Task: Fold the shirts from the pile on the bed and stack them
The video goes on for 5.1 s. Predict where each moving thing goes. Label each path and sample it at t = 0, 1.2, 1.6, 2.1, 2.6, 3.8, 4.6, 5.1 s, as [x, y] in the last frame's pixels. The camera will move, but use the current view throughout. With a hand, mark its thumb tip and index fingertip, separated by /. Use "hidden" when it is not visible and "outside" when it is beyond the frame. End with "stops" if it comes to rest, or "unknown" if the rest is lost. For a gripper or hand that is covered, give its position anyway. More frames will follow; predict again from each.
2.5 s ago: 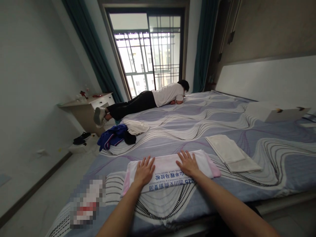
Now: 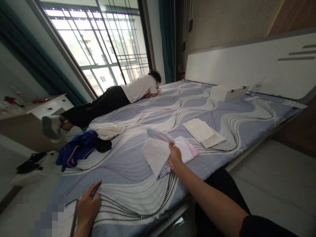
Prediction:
white and pink shirt with blue lettering: [165, 151] [172, 155] [159, 170] [161, 170] [162, 170] [161, 169] [158, 172] [157, 172]
left hand: [97, 192]/[99, 182] [157, 174]/[157, 165] [137, 193]/[138, 182] [140, 192]/[137, 180] [139, 193]/[138, 180] [156, 170]/[155, 159] [141, 165]/[138, 157] [143, 172]/[142, 160]
right hand: [168, 144]/[166, 145] [184, 151]/[183, 151] [171, 164]/[174, 163] [175, 164]/[178, 164] [177, 164]/[179, 165] [164, 163]/[163, 152] [168, 156]/[168, 148] [161, 163]/[162, 152]

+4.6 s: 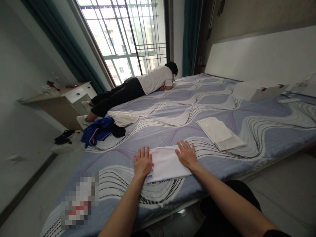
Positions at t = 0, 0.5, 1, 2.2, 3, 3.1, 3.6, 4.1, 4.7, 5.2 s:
white and pink shirt with blue lettering: [165, 163] [165, 163] [169, 160] [170, 161] [172, 161] [171, 162] [170, 162] [175, 166] [199, 169] [236, 161]
left hand: [150, 155]/[148, 147] [152, 161]/[151, 150] [159, 162]/[161, 152] [172, 180]/[172, 164] [167, 178]/[168, 179] [153, 169]/[155, 167] [152, 173]/[151, 169] [169, 165]/[169, 158] [205, 167]/[203, 156] [229, 164]/[227, 151]
right hand: [177, 150]/[177, 142] [169, 156]/[171, 145] [161, 167]/[161, 154] [184, 152]/[184, 143] [193, 153]/[192, 154] [194, 152]/[194, 147] [187, 155]/[190, 145] [177, 160]/[170, 143] [213, 165]/[207, 150] [248, 139]/[241, 140]

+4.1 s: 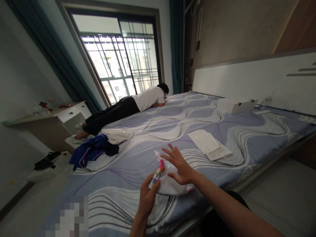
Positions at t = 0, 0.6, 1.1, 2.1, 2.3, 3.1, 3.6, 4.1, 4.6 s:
white and pink shirt with blue lettering: [169, 179] [189, 180] [218, 170] [209, 146] [208, 147] [208, 145] stops
left hand: [162, 178]/[162, 172] [195, 177]/[193, 167] [215, 172]/[212, 160] [208, 149]/[209, 153] [208, 148]/[209, 152] [207, 147]/[210, 153] [207, 147]/[210, 152] [208, 151]/[205, 144] [199, 151]/[197, 144]
right hand: [170, 174]/[162, 156] [200, 173]/[194, 160] [225, 147]/[220, 149] [194, 130]/[194, 131] [192, 131]/[192, 132] [192, 133]/[192, 133] [193, 131]/[192, 130] [200, 134]/[199, 130] [205, 137]/[205, 131]

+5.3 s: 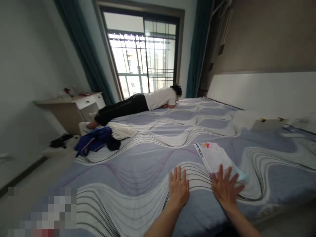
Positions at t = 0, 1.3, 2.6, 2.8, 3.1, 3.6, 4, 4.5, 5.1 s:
cream T-shirt with dark picture print: [122, 130] [122, 130] [140, 166] [147, 181] [150, 183] [143, 204] outside [147, 226] outside
left hand: [188, 181]/[186, 169] [129, 140]/[125, 135] [144, 182]/[148, 175] [142, 186]/[146, 181] [134, 186]/[136, 174] [122, 189]/[127, 183] [126, 224]/[128, 230] [137, 213]/[138, 193] [86, 212]/[93, 214]
right hand: [212, 175]/[218, 165] [150, 169]/[154, 158] [154, 193]/[147, 188] [165, 210]/[158, 207] [167, 200]/[163, 200] [165, 189]/[163, 187] [167, 195]/[167, 199] [177, 176]/[175, 180] [190, 184]/[190, 188]

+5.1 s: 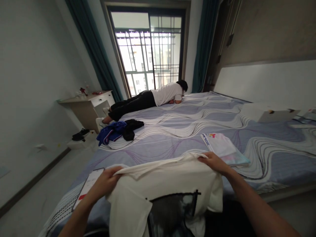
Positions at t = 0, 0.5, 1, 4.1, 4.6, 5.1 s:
cream T-shirt with dark picture print: [167, 201] [166, 192] [167, 177] [170, 193] [168, 190] [167, 188]
left hand: [122, 177]/[126, 179] [106, 156]/[109, 151] [135, 144]/[138, 141] unknown
right hand: [199, 162]/[198, 166] [215, 138]/[212, 137] [183, 136]/[185, 138] outside unknown

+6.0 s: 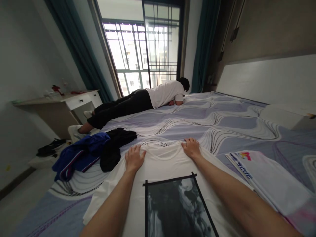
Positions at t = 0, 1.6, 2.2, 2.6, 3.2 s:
cream T-shirt with dark picture print: [177, 214] outside outside outside outside
left hand: [144, 152]/[140, 146] [85, 197]/[88, 200] [146, 209]/[146, 189] stops
right hand: [184, 143]/[185, 140] [194, 185]/[194, 171] unknown

